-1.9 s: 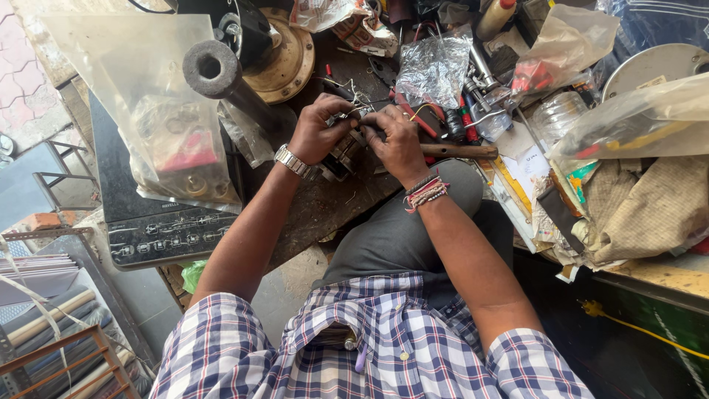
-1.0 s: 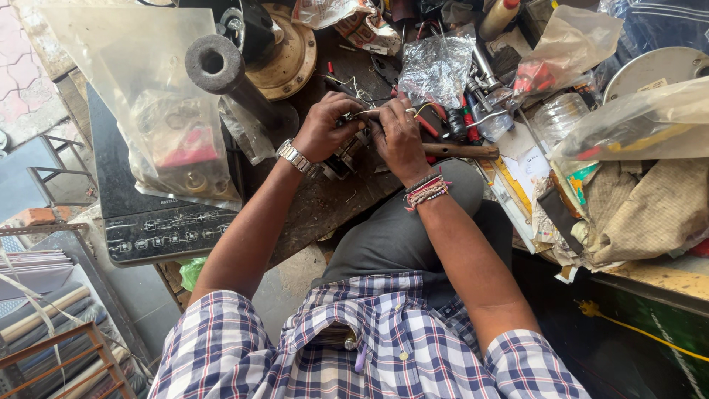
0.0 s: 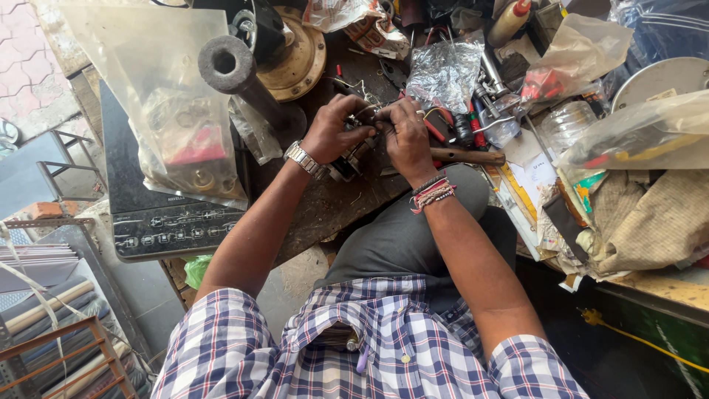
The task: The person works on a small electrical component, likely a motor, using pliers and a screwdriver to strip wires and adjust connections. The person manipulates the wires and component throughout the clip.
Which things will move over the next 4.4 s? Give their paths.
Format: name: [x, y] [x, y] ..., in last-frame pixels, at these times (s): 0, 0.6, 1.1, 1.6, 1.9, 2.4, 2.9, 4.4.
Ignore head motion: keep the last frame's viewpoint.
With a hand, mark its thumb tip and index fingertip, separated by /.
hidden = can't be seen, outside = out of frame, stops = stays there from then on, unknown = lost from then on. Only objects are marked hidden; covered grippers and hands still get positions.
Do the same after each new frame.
right hand: [381, 120]/[381, 116] [396, 131]/[384, 120] [379, 127]/[383, 115] stops

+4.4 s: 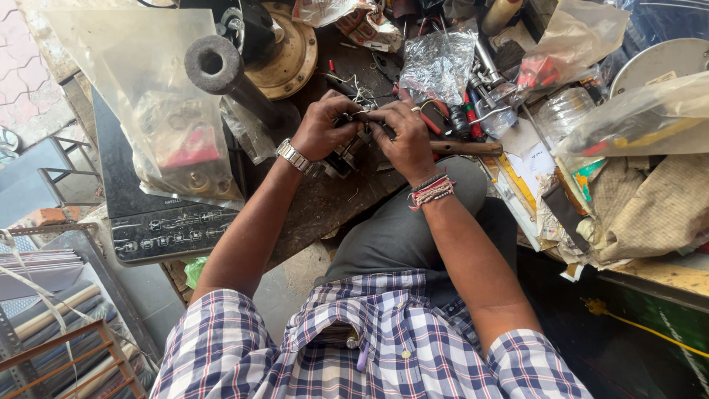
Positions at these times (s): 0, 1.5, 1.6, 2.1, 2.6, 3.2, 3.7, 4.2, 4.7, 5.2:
right hand: [371, 124]/[370, 117] [372, 120]/[370, 116] [372, 120]/[372, 117] [374, 119]/[373, 116] [374, 123]/[372, 117] [388, 120]/[388, 119] [373, 126]/[373, 115] [381, 125]/[380, 121] [373, 129]/[372, 114] [380, 126]/[382, 122]

